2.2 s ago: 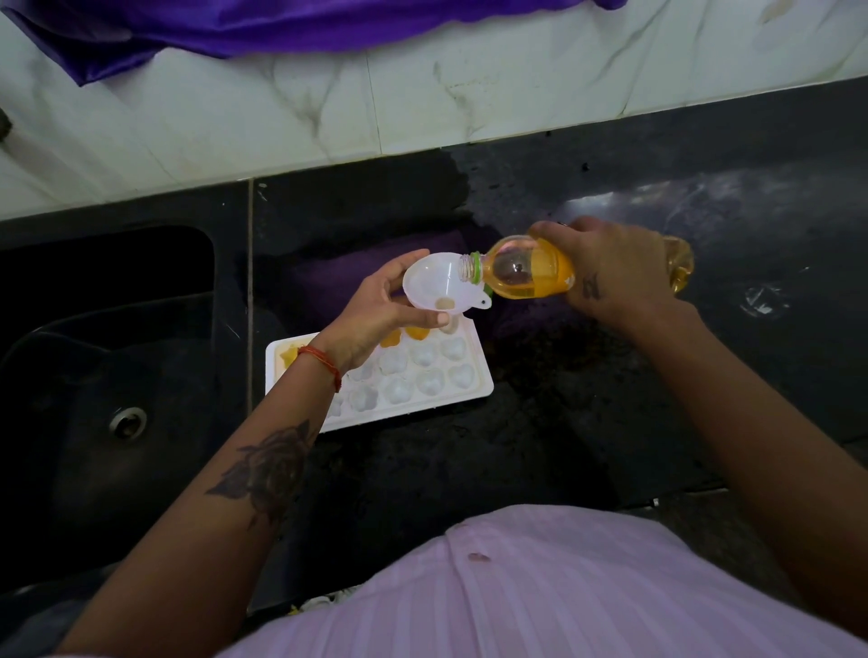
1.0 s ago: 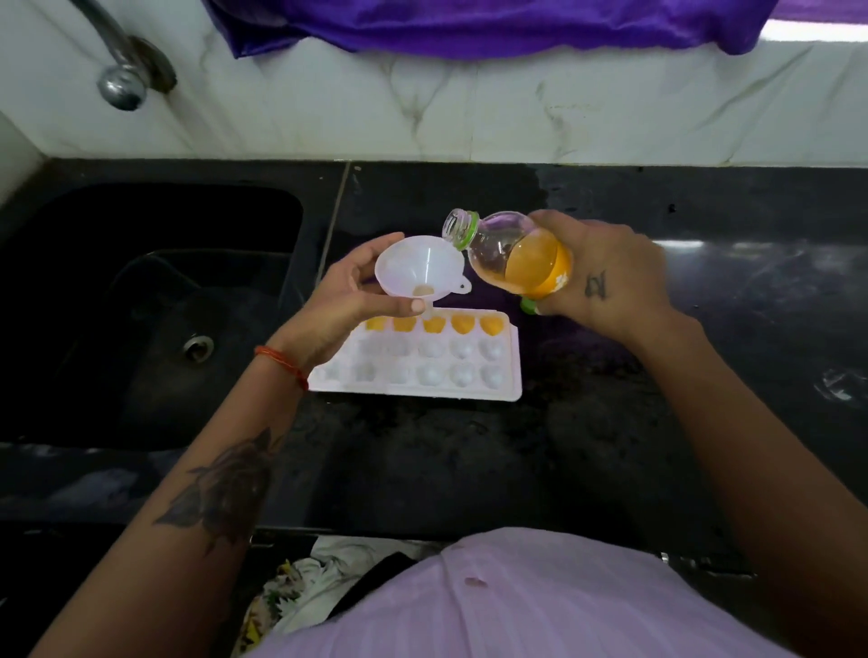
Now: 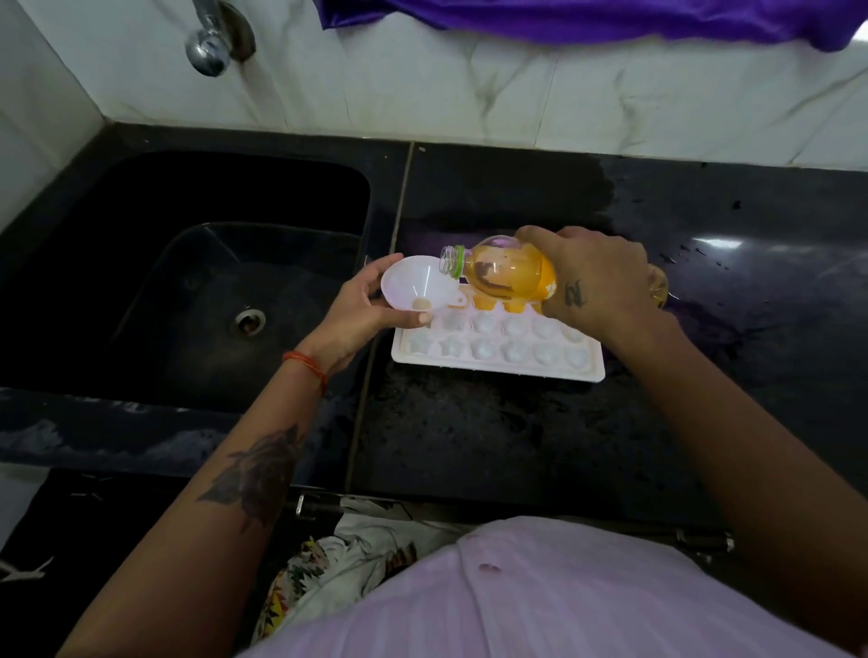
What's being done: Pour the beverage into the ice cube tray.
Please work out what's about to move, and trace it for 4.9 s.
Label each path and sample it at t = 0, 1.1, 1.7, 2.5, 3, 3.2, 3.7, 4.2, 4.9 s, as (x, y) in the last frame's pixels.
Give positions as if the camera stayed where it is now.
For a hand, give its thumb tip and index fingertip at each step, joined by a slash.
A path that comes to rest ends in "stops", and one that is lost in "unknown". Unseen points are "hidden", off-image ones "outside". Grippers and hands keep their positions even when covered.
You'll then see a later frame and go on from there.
plastic bottle of orange drink: (548, 274) (543, 269) (583, 276) (581, 274) (614, 285) (627, 287) (624, 287) (626, 288) (662, 303)
small white funnel: (420, 285) (419, 279) (453, 280) (454, 278) (483, 276) (489, 280) (486, 282) (506, 276) (522, 289)
left hand: (427, 324)/(406, 261) (423, 319)/(406, 255) (457, 322)/(443, 258) (459, 321)/(445, 257) (488, 320)/(474, 254) (494, 322)/(480, 256) (487, 327)/(478, 260) (504, 317)/(495, 253) (520, 328)/(515, 264)
right hand: (535, 286)/(520, 225) (533, 289)/(518, 220) (568, 285)/(553, 227) (568, 292)/(555, 228) (586, 294)/(581, 237) (602, 294)/(590, 235) (593, 292)/(585, 234) (609, 315)/(609, 238) (639, 308)/(629, 241)

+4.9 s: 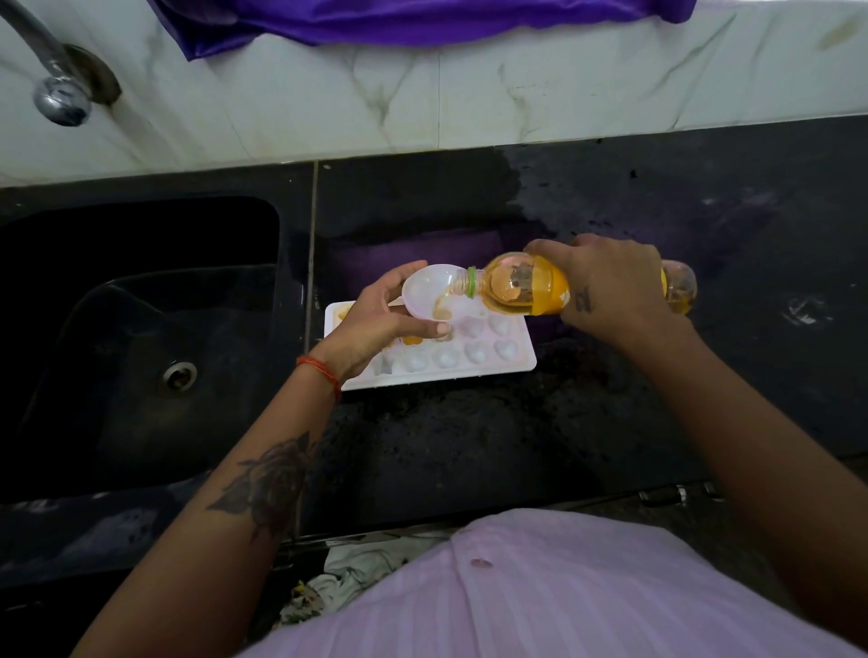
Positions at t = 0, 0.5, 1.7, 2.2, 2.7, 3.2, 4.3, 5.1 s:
plastic bottle of orange drink: (570, 284) (566, 279) (601, 283) (636, 287) (637, 289) (606, 275) (457, 308) (466, 304)
small white funnel: (439, 294) (447, 279) (476, 280) (504, 287) (503, 290) (493, 275) (334, 336) (337, 335)
left hand: (443, 334)/(430, 270) (451, 321)/(435, 258) (480, 321)/(465, 259) (509, 324)/(492, 263) (508, 325)/(494, 265) (498, 316)/(480, 254) (345, 382)/(326, 312) (350, 381)/(328, 310)
right hand: (551, 293)/(528, 229) (555, 312)/(541, 231) (586, 299)/(573, 234) (617, 293)/(604, 233) (616, 295)/(602, 232) (590, 307)/(584, 227) (451, 321)/(411, 263) (455, 304)/(415, 260)

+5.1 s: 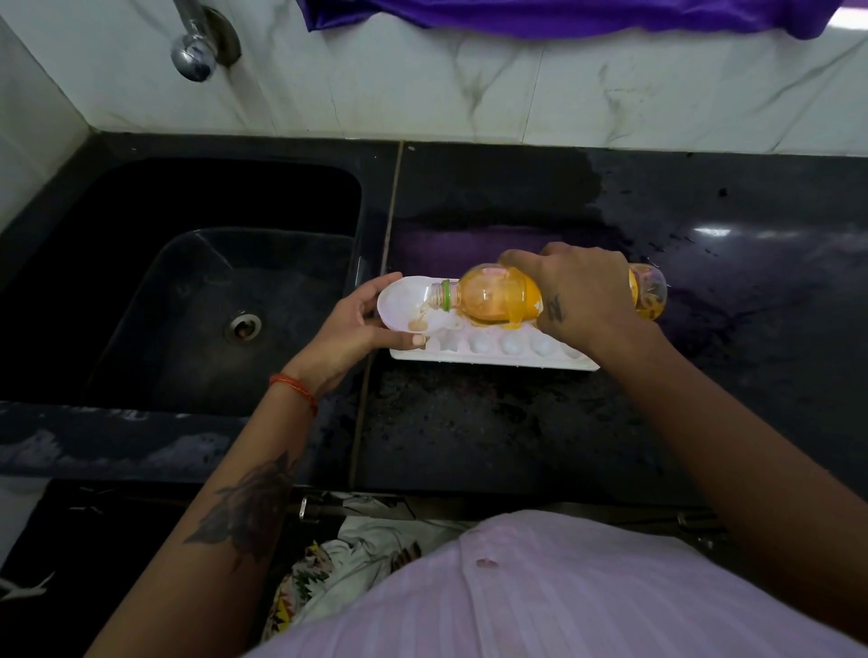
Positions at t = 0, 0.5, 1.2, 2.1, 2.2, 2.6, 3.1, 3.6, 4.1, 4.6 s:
plastic bottle of orange drink: (545, 294) (551, 288) (589, 303) (611, 302) (616, 307) (620, 312) (623, 307) (658, 324) (663, 322) (669, 314)
small white funnel: (414, 305) (424, 290) (452, 304) (477, 301) (480, 307) (482, 310) (488, 297) (517, 308) (516, 307) (532, 294)
left hand: (420, 350)/(407, 281) (427, 338)/(414, 267) (459, 351)/(450, 280) (481, 347)/(470, 276) (483, 352)/(475, 278) (485, 353)/(478, 282) (492, 344)/(478, 273) (521, 350)/(509, 282) (521, 350)/(513, 280) (533, 340)/(526, 269)
right hand: (533, 292)/(502, 244) (540, 308)/(521, 232) (578, 303)/(545, 246) (583, 316)/(576, 246) (589, 311)/(578, 251) (596, 312)/(578, 261) (599, 326)/(591, 257) (639, 322)/(624, 259) (642, 318)/(622, 255) (647, 324)/(640, 255)

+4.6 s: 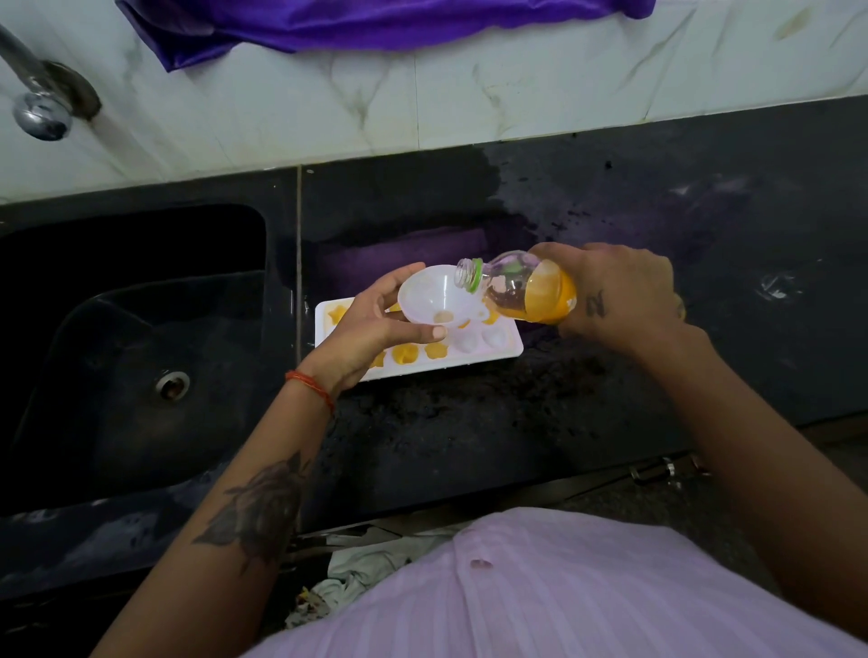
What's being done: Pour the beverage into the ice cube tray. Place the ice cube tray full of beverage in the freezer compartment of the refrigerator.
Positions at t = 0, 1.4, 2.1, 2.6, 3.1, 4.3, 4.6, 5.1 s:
plastic bottle of orange drink: (564, 290) (601, 295) (644, 298) (640, 296) (607, 276) (489, 181) (487, 184) (489, 173)
small white funnel: (438, 297) (469, 301) (506, 297) (504, 298) (509, 287) (383, 213) (383, 188) (378, 182)
left hand: (444, 342)/(431, 273) (472, 344)/(461, 276) (507, 342)/(492, 273) (503, 340)/(491, 272) (502, 331)/(488, 267) (397, 255)/(363, 193) (419, 224)/(358, 164) (511, 175)/(472, 110)
right hand: (548, 304)/(528, 241) (576, 302)/(558, 244) (612, 302)/(600, 243) (609, 301)/(595, 239) (589, 305)/(580, 234) (462, 201)/(495, 148) (475, 222)/(503, 167) (515, 282)/(506, 266)

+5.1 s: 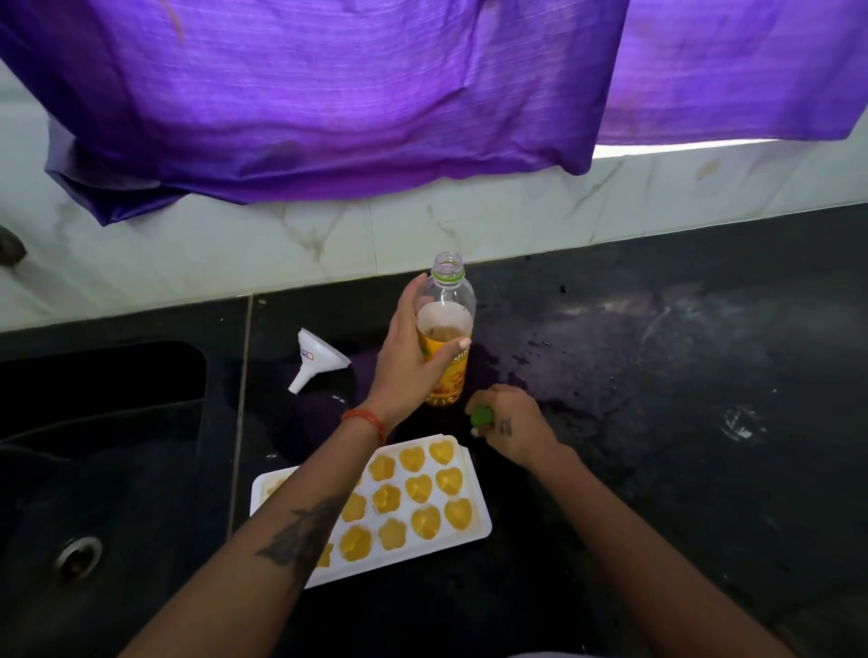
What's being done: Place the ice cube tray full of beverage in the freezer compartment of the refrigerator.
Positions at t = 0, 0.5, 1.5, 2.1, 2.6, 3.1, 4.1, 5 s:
plastic bottle of orange drink: (443, 335) (445, 336) (442, 335) (443, 338) (441, 337) (443, 341) (434, 326) (397, 238)
green bottle cap: (481, 417) (450, 255) (439, 256) (445, 263) (441, 264) (443, 265) (429, 249) (393, 168)
left hand: (467, 338)/(423, 274) (465, 338)/(426, 274) (460, 338)/(426, 273) (461, 342)/(432, 272) (459, 341)/(428, 275) (458, 345)/(428, 275) (304, 369)/(288, 334) (300, 389)/(305, 370)
right hand: (480, 430)/(469, 409) (448, 266)/(426, 240) (424, 266)/(438, 246) (433, 278)/(432, 246) (433, 273)/(426, 248) (423, 268)/(424, 245) (413, 366)/(446, 320) (384, 280)/(412, 245)

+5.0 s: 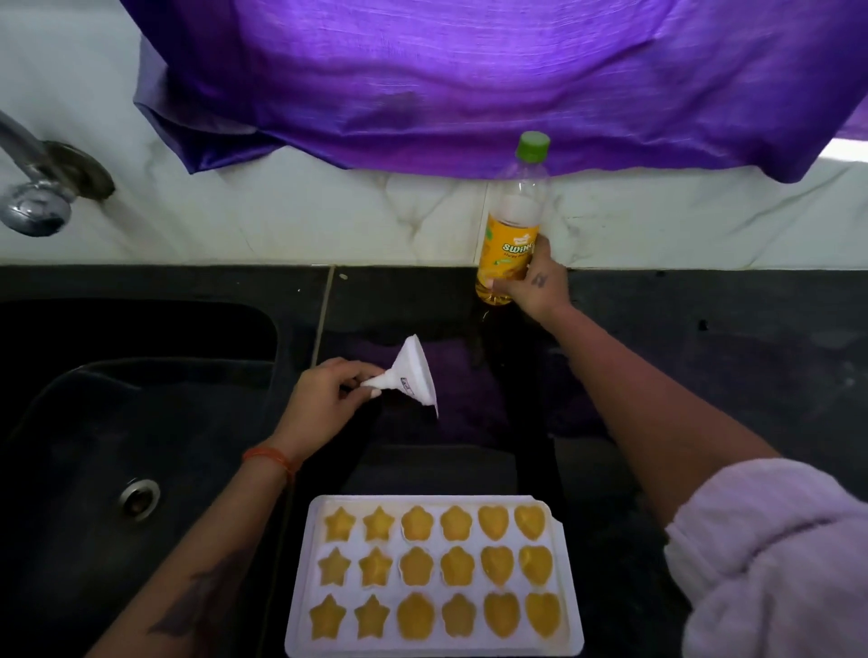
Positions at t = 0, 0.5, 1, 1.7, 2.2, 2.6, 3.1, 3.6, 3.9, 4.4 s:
small white funnel: (408, 374) (391, 291) (396, 301) (381, 375) hidden hidden hidden hidden hidden hidden
left hand: (371, 394)/(380, 374) (371, 267)/(376, 254) (392, 297)/(391, 250) outside unknown
right hand: (486, 281)/(525, 240) (535, 409)/(546, 380) (540, 502)/(529, 477) (470, 541)/(460, 492) outside unknown

